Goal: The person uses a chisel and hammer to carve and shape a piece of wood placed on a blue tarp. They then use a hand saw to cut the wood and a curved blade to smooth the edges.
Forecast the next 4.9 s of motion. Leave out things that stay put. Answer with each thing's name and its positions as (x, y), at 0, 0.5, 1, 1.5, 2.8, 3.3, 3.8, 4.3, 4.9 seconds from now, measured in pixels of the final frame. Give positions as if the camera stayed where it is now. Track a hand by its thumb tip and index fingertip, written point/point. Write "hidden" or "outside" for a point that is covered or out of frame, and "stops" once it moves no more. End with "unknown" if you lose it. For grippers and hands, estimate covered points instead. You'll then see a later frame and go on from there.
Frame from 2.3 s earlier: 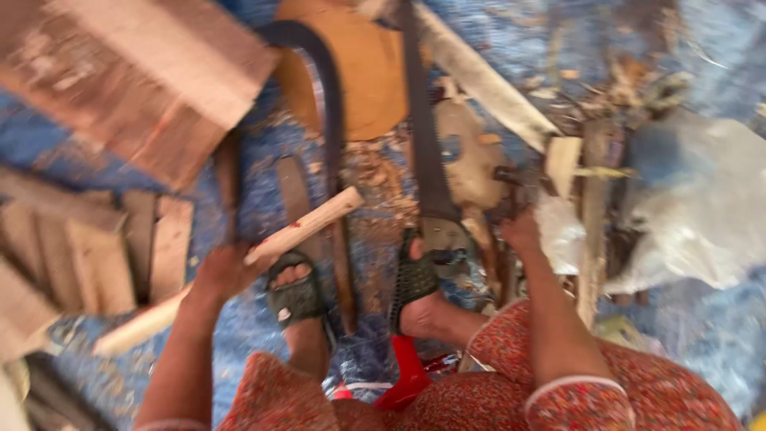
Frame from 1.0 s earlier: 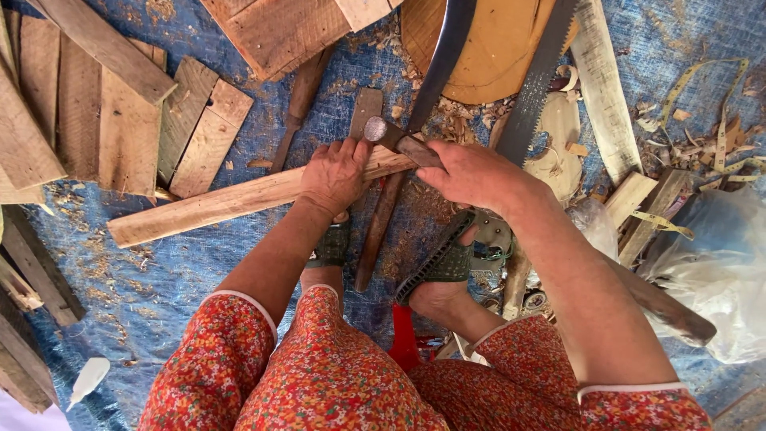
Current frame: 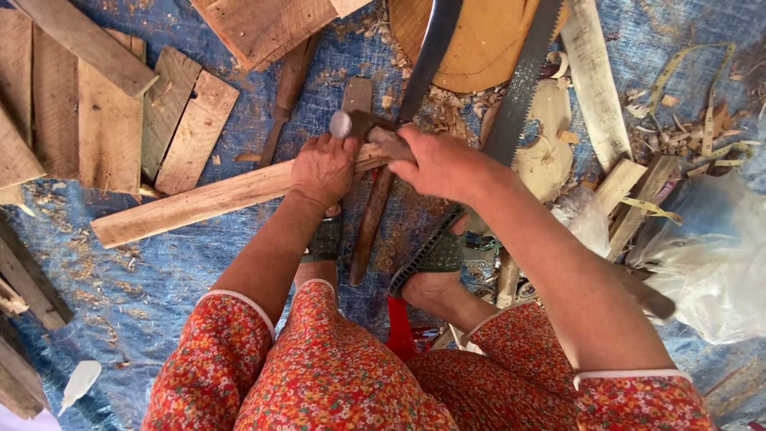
long narrow wooden slat: (245, 190) (250, 184) (257, 187) (255, 182) (272, 197) (306, 210) (293, 226) (273, 195) (215, 220)
claw hammer with wooden handle: (485, 198) (566, 254) (502, 208) (523, 200) (497, 223) stops
curved billhook with long handle: (405, 120) (405, 120) (405, 120) (405, 120) (405, 120) (405, 120) (429, 119) (470, 165) (454, 178)
left hand: (354, 157)/(349, 146) (372, 166)/(349, 128) (362, 179)/(351, 139) (289, 114)/(274, 88) (365, 176)/(356, 146) (358, 147)/(342, 139) (354, 155)/(341, 145) (283, 229)/(267, 232) (151, 280)/(153, 272)
right hand: (400, 167)/(402, 145) (516, 236)/(517, 204) (473, 190)/(493, 165) (508, 187)/(533, 163) (508, 223)/(523, 208) (413, 191)/(420, 164) (399, 180)/(425, 140) (435, 224)/(438, 200) (427, 235)/(428, 228)

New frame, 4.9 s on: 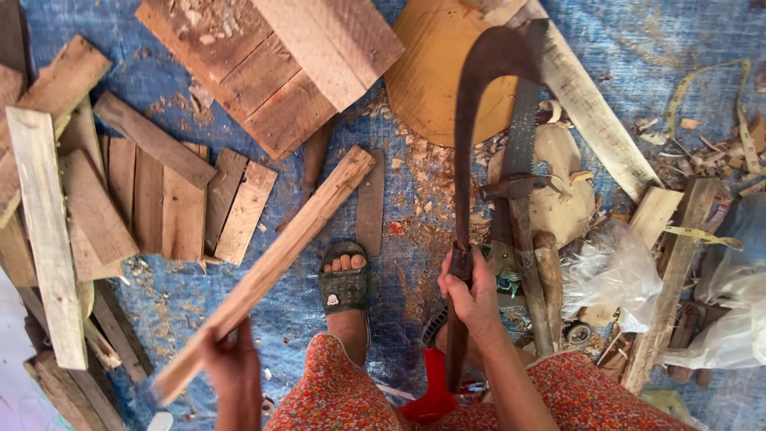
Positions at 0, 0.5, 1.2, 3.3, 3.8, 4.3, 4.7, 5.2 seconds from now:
long narrow wooden slat: (266, 273) (330, 298) (89, 205) hidden hidden hidden (34, 357) (32, 337)
curved billhook with long handle: (462, 215) (454, 217) (438, 188) (482, 198) (457, 197) stops
chisel with wooden handle: (312, 168) (312, 168) (312, 168) (312, 168) (312, 168) (348, 205) (442, 250) (436, 215)
left hand: (215, 327)/(217, 321) (371, 321)/(323, 283) outside unknown
right hand: (445, 271)/(445, 264) (441, 258)/(451, 227) (424, 234)/(441, 190) (457, 235)/(452, 230) (366, 217)/(352, 194) (372, 210)/(345, 193) (479, 258)/(454, 244) (464, 224)/(440, 211)

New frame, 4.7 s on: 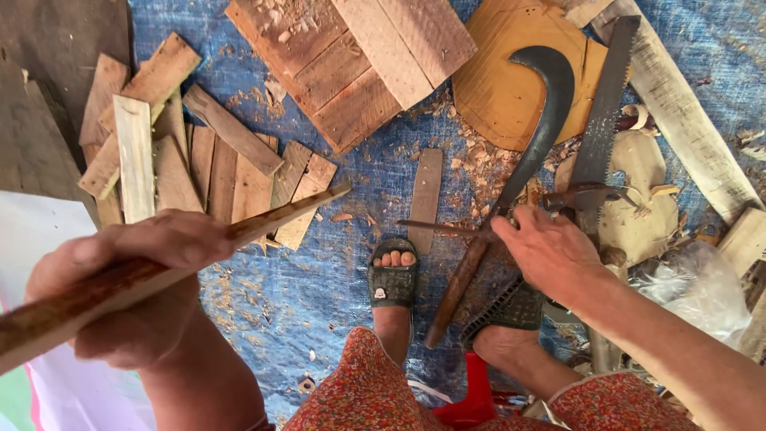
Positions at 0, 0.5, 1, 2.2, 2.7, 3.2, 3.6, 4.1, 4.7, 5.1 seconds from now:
long narrow wooden slat: (150, 273) (173, 235) (175, 118) (280, 145) (299, 146) (296, 145) (304, 131) (325, 114) (307, 109) (290, 196)
chisel with wooden handle: (497, 236) (473, 196) (431, 192) (357, 131) (397, 70) (389, 93) (385, 113) (376, 134) (379, 139) (443, 216)
left hand: (88, 339)/(100, 251) (355, 213)/(345, 157) (79, 79)/(114, 60) (436, 154)/(427, 140) (418, 133)/(409, 131) (391, 130)/(386, 137) (406, 155)/(389, 152) (339, 128)/(310, 143) (319, 98)/(309, 100) (331, 188)/(317, 169)
right hand: (535, 249)/(509, 232) (525, 209)/(500, 195) (488, 196)/(458, 185) (471, 198)/(474, 149) (441, 231)/(451, 195) (441, 233)/(452, 199) (415, 205)/(412, 177) (413, 201)/(411, 171) (423, 202)/(414, 199) (451, 236)/(439, 234)

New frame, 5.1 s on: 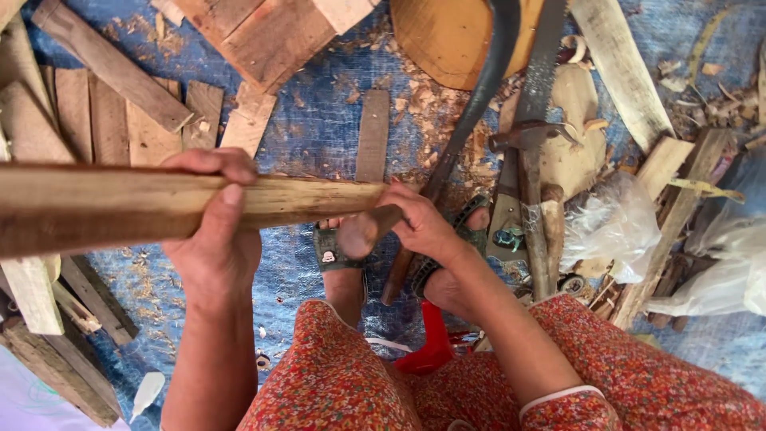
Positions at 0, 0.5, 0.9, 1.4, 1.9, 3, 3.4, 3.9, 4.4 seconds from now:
long narrow wooden slat: (180, 204) (246, 258) (302, 316) (283, 316) (421, 402) stops
curved billhook with long handle: (452, 150) (452, 150) (452, 150) (452, 150) (452, 150) (519, 215) (466, 258) (451, 273) (446, 232)
chisel with wooden handle: (377, 223) (453, 178) (493, 190) (455, 182) (414, 201) (423, 211) (420, 200) (421, 203) (420, 195)
left hand: (234, 189)/(212, 165) (242, 282)/(215, 268) (379, 265)/(366, 265) (349, 279)/(323, 277) (442, 312)/(444, 217) (459, 229)/(460, 215) (458, 217)/(450, 205) (450, 218)/(446, 205) (438, 213)/(443, 201)
right hand: (390, 214)/(377, 214) (427, 198)/(428, 180) (464, 193)/(476, 177) (435, 183)/(436, 178) (403, 209)/(402, 200) (525, 302)/(518, 232) (492, 365)/(496, 298) outside/(508, 354) (470, 323)/(471, 265)

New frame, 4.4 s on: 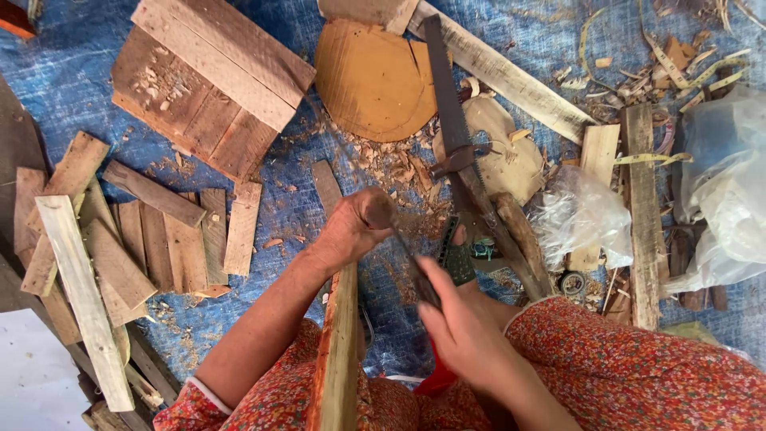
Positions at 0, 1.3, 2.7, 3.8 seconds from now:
long narrow wooden slat: (337, 353) hidden (360, 313) (360, 313)
claw hammer with wooden handle: (493, 223) (493, 223) (493, 223) (525, 101)
curved billhook with long handle: (399, 239) (392, 196) stops
chisel with wooden handle: (371, 215) (409, 181) (333, 163) (359, 162)
right hand: (423, 305)/(418, 258) (427, 157)/(412, 168) (312, 136)/(322, 149) (472, 130)/(504, 55)

